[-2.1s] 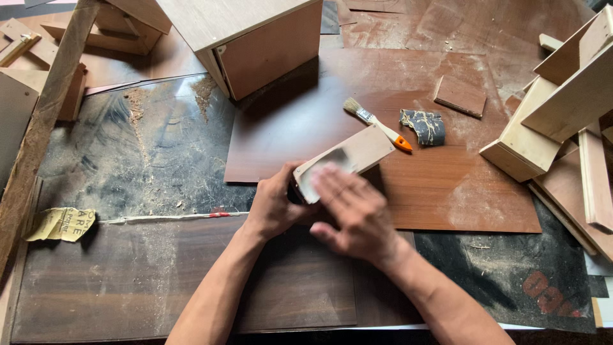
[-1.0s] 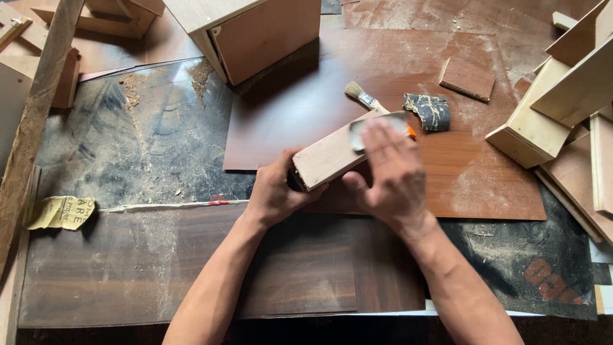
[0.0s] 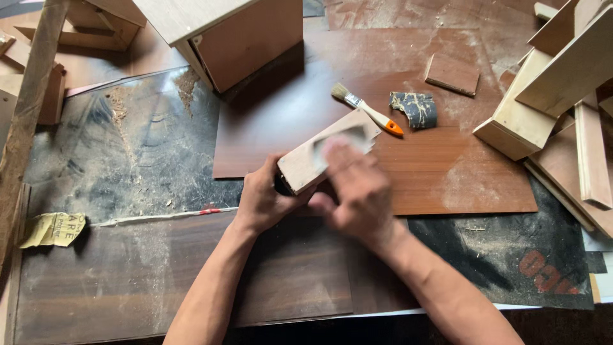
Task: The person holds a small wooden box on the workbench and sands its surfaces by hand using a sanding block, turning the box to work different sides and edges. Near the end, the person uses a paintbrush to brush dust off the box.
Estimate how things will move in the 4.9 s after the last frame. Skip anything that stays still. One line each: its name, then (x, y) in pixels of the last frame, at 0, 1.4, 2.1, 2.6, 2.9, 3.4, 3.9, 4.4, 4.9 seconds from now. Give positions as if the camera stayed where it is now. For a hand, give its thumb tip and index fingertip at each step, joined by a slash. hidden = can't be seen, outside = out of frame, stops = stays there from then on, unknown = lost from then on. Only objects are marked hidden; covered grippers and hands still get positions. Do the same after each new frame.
small narrow plywood box: (329, 151) (335, 156) (339, 151) (338, 154) (337, 156) (338, 157) stops
small pale gray sandpaper piece: (340, 148) (347, 153) (300, 188) (299, 179) (339, 150) (329, 158) (312, 178) (323, 167) (333, 158)
left hand: (312, 190)/(291, 154) (314, 195)/(299, 155) (308, 189)/(301, 151) (315, 203)/(299, 156) stops
right hand: (310, 203)/(328, 147) (319, 196)/(330, 152) (294, 233)/(290, 184) (291, 234)/(295, 168) (313, 204)/(333, 131) (306, 227)/(316, 150) (293, 247)/(307, 169) (296, 233)/(316, 155) (311, 223)/(327, 150)

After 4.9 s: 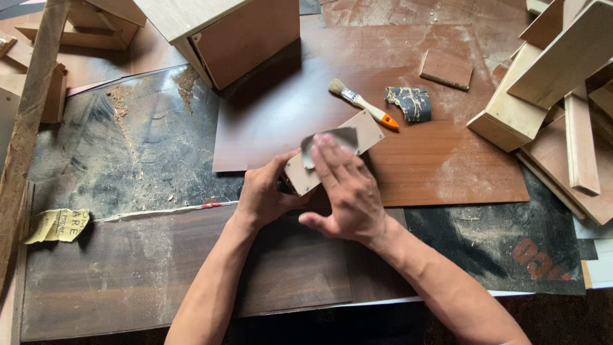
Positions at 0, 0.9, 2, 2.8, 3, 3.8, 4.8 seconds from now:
small pale gray sandpaper piece: (329, 148) (298, 176) (343, 129) (311, 158) (362, 115) (305, 164) (352, 124)
right hand: (309, 210)/(324, 141) (281, 241)/(291, 175) (310, 174)/(324, 128) (293, 218)/(298, 155) (335, 153)/(347, 108) (298, 217)/(300, 156) (328, 165)/(342, 115)

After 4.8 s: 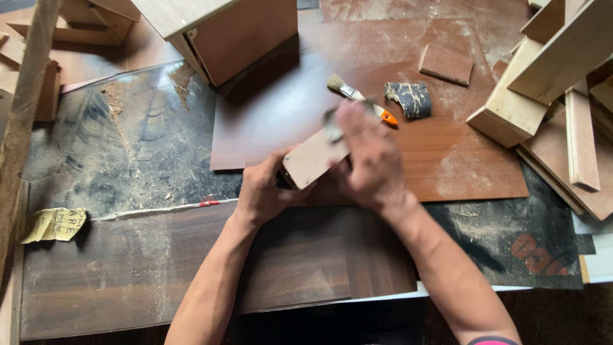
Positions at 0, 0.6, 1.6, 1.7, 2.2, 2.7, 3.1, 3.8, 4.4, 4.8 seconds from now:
small pale gray sandpaper piece: (350, 122) (353, 121) (313, 156) (295, 172) (305, 161) (327, 133) (298, 165) (361, 112) (324, 142) (333, 132)
right hand: (326, 164)/(340, 112) (317, 175)/(341, 111) (289, 228)/(306, 160) (281, 237)/(290, 172) (291, 222)/(296, 158) (305, 190)/(311, 137) (285, 221)/(293, 163) (321, 154)/(337, 108) (297, 201)/(311, 143) (303, 189)/(321, 130)

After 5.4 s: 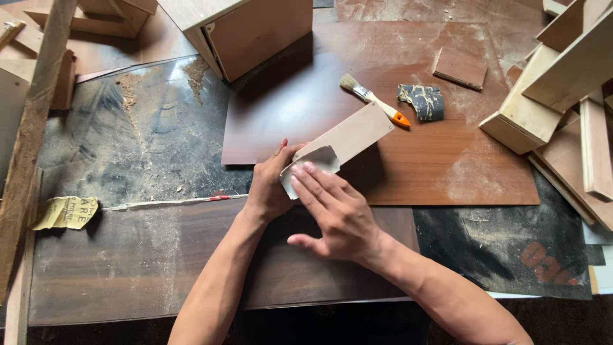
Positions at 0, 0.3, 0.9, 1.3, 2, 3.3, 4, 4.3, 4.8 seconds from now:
small pale gray sandpaper piece: (309, 172) (371, 122) (313, 166) (339, 144) (329, 144) (312, 159) (378, 109) (310, 167) (315, 160)
left hand: (312, 172)/(306, 142) (321, 181)/(303, 147) (319, 183)/(306, 146) (322, 182)/(304, 146) (322, 187)/(303, 145) (319, 186)/(306, 146) (323, 183)/(307, 149) (319, 187)/(307, 147) (319, 187)/(307, 148)
right hand: (295, 232)/(302, 172) (333, 166)/(352, 118) (296, 224)/(309, 168) (308, 198)/(326, 146) (309, 186)/(321, 143) (296, 216)/(308, 167) (349, 133)/(361, 105) (295, 218)/(305, 169) (301, 202)/(311, 156)

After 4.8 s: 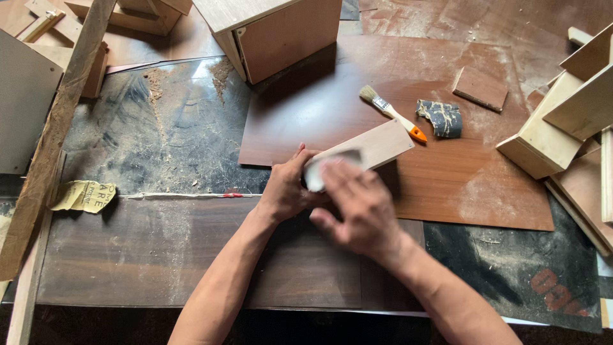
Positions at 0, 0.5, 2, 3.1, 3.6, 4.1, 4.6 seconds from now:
small pale gray sandpaper piece: (332, 169) (351, 160) (397, 130) (351, 163) (348, 169) (331, 183) (326, 170)
right hand: (315, 209)/(329, 164) (328, 198)/(344, 154) (372, 157)/(384, 124) (320, 208)/(341, 154) (318, 216)/(335, 168) (307, 226)/(316, 184) (318, 207)/(324, 164)

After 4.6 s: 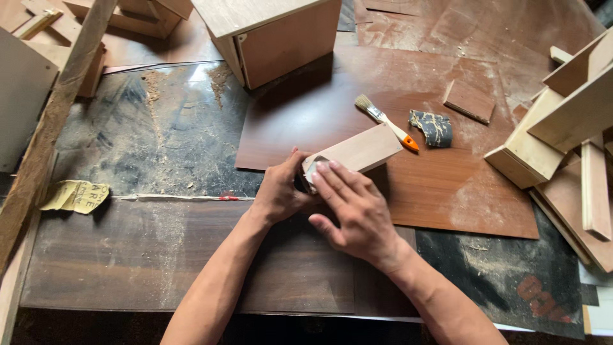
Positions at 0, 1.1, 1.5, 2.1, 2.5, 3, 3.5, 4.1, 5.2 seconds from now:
small pale gray sandpaper piece: (323, 174) (360, 150) (323, 169) (382, 137) (347, 155) (365, 145) (371, 142) (394, 132) (378, 157)
right hand: (315, 211)/(322, 169) (340, 170)/(348, 140) (313, 212)/(320, 164) (348, 161)/(367, 127) (325, 190)/(342, 145) (338, 174)/(356, 134) (344, 171)/(360, 132) (354, 162)/(378, 121) (340, 184)/(365, 146)

